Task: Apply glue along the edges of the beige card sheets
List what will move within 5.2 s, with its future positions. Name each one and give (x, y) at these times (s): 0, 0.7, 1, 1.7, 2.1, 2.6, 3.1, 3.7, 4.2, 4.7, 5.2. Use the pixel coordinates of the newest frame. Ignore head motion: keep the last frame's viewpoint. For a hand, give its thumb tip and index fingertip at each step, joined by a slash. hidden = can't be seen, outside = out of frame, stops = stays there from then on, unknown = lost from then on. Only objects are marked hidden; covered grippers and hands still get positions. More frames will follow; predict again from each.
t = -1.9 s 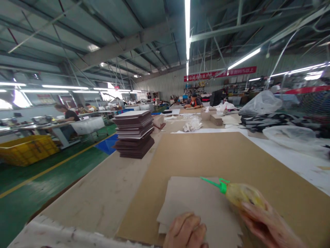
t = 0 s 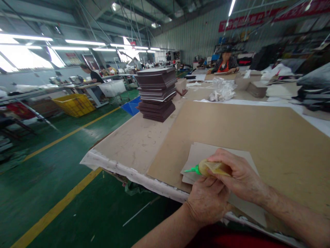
yellow glue bottle with green nozzle: (212, 168) (211, 170) (214, 164) (220, 143) (217, 159) (216, 167) (252, 150) (232, 144) (282, 158) (253, 149) (306, 171)
left hand: (233, 205)/(230, 184) (233, 203)/(230, 186) (234, 203)/(230, 185) (234, 202)/(230, 183) (234, 202)/(231, 184) (234, 203)/(230, 184) (232, 201)/(230, 183) (228, 198)/(230, 182) (223, 194)/(229, 182) (226, 194)/(229, 182) (232, 199)/(229, 181)
right hand: (212, 169)/(207, 167) (213, 168)/(205, 169) (217, 162)/(209, 162) (221, 143)/(216, 142) (217, 158)/(211, 155) (215, 166)/(210, 164) (247, 148)/(251, 145) (230, 145)/(229, 144) (275, 157)/(274, 157) (253, 150)/(252, 148) (294, 168)/(295, 165)

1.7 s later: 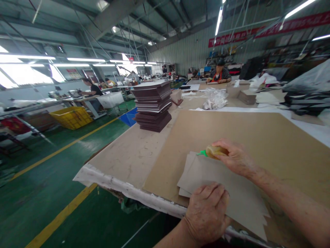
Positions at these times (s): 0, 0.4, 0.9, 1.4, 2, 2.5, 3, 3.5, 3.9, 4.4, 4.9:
yellow glue bottle with green nozzle: (214, 152) (212, 168) (211, 177) (246, 158) (226, 153) (273, 164) (245, 157) (298, 177) (306, 187) outside outside
left hand: (233, 214)/(228, 194) (233, 215)/(229, 194) (233, 215)/(228, 194) (231, 213)/(228, 193) (227, 210)/(228, 193) (222, 206)/(227, 193) (224, 206)/(227, 192) (231, 211)/(226, 191) (234, 213)/(226, 192) (233, 212)/(226, 191) (231, 211)/(226, 190)
right hand: (215, 152)/(211, 151) (212, 168)/(206, 165) (211, 177)/(205, 174) (240, 156)/(244, 153) (224, 154)/(223, 153) (267, 164)/(266, 164) (246, 158)/(245, 156) (286, 175)/(287, 171) (293, 186)/(290, 181) (321, 227)/(309, 211) outside

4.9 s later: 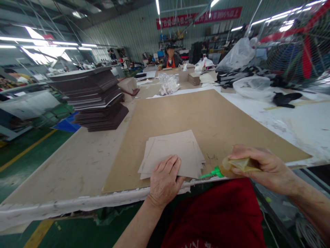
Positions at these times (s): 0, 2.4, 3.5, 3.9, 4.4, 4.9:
yellow glue bottle with green nozzle: (237, 167) hidden hidden (184, 146) (165, 136) (167, 151)
beige card sheet: (172, 153) (143, 106) (141, 108) stops
left hand: (185, 173)/(180, 160) (143, 109)/(144, 110) (164, 181)/(165, 171) (168, 176)/(172, 169) (170, 179)/(174, 170) (172, 179)/(173, 170)

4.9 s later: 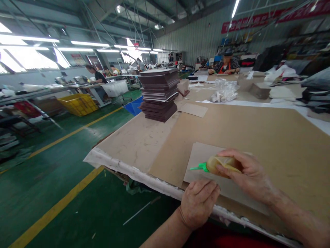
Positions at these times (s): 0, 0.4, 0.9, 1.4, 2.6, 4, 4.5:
yellow glue bottle with green nozzle: (223, 166) (218, 174) (213, 166) (212, 144) (214, 142) (217, 139) (262, 144)
left hand: (215, 197)/(220, 189) (216, 197)/(220, 190) (216, 197)/(220, 190) (215, 198)/(220, 189) (216, 197)/(220, 189) (213, 194)/(219, 188) (210, 191)/(218, 187)
right hand: (217, 164)/(216, 159) (218, 174)/(211, 170) (215, 166)/(206, 164) (209, 146)/(207, 145) (213, 143)/(211, 141) (218, 140)/(216, 138) (257, 145)/(257, 144)

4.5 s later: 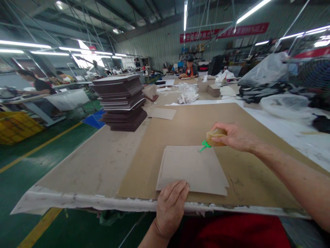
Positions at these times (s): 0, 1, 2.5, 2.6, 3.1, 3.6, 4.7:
yellow glue bottle with green nozzle: (216, 137) (232, 140) (264, 181) (270, 189) (259, 170) (252, 165) (285, 166)
left hand: (182, 193)/(189, 186) (178, 191)/(188, 186) (179, 189)/(188, 185) (179, 189)/(188, 185) (179, 189)/(188, 185) (179, 188)/(189, 185) (184, 186)/(192, 183)
right hand: (212, 139)/(213, 138) (228, 141)/(228, 140) (261, 183)/(252, 174) (265, 187)/(254, 179) (253, 173)/(247, 163) (250, 168)/(244, 161) (280, 159)/(287, 165)

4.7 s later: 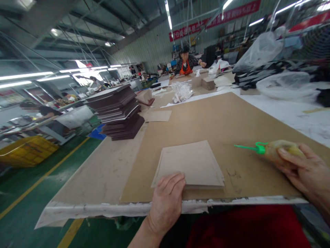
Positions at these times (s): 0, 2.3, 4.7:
yellow glue bottle with green nozzle: (282, 153) hidden (287, 147)
beige card sheet: (188, 164) (148, 137) (148, 137)
beige card sheet: hidden (191, 162) (181, 132)
left hand: (179, 186)/(187, 182) (176, 168)/(179, 162) (171, 138)/(173, 138)

